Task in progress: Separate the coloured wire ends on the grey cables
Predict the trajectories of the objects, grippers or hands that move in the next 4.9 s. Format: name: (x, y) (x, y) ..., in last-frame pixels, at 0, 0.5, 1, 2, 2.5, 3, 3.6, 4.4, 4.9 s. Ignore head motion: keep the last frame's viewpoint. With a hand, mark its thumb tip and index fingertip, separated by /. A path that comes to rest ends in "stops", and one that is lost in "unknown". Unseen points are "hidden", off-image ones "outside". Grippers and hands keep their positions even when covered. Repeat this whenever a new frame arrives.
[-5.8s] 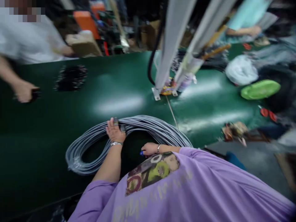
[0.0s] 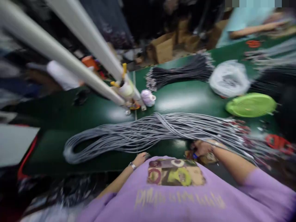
bundle of grey cables: (162, 128) (163, 126) (161, 128) (152, 127) (162, 125) (163, 123) (163, 124) (161, 126) (158, 126)
left hand: (148, 156)/(148, 159) (127, 158)/(130, 158) (100, 138)/(101, 138) (117, 138)/(118, 142) unknown

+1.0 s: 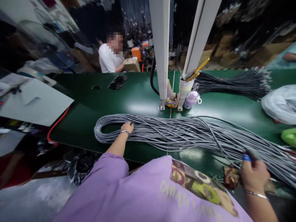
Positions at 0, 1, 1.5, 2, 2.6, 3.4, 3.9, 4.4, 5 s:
bundle of grey cables: (199, 134) (180, 130) (198, 131) (197, 130) (198, 131) (205, 132) (194, 131) (193, 133) (189, 136)
left hand: (133, 125)/(132, 125) (151, 130)/(150, 134) unknown
right hand: (243, 156)/(242, 158) (223, 161)/(223, 163) (254, 151)/(250, 152) (237, 126)/(235, 129) (229, 129)/(227, 126) unknown

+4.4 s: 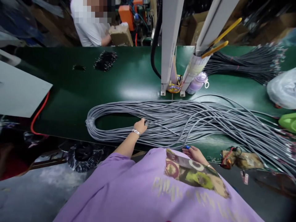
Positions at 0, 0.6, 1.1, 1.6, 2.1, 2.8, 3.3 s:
bundle of grey cables: (192, 120) (188, 123) (192, 121) (192, 121) (204, 121) (214, 124) (230, 133)
left hand: (147, 125)/(146, 123) (155, 123)/(158, 125) (165, 99)/(169, 99) (189, 124)/(185, 124) (197, 131)/(190, 131) (208, 129)/(201, 131) unknown
right hand: (186, 147)/(186, 148) (185, 146)/(185, 146) (186, 145)/(186, 146) (199, 139)/(198, 141) (198, 131)/(195, 136) (220, 128)/(210, 129) (252, 137)/(229, 128)

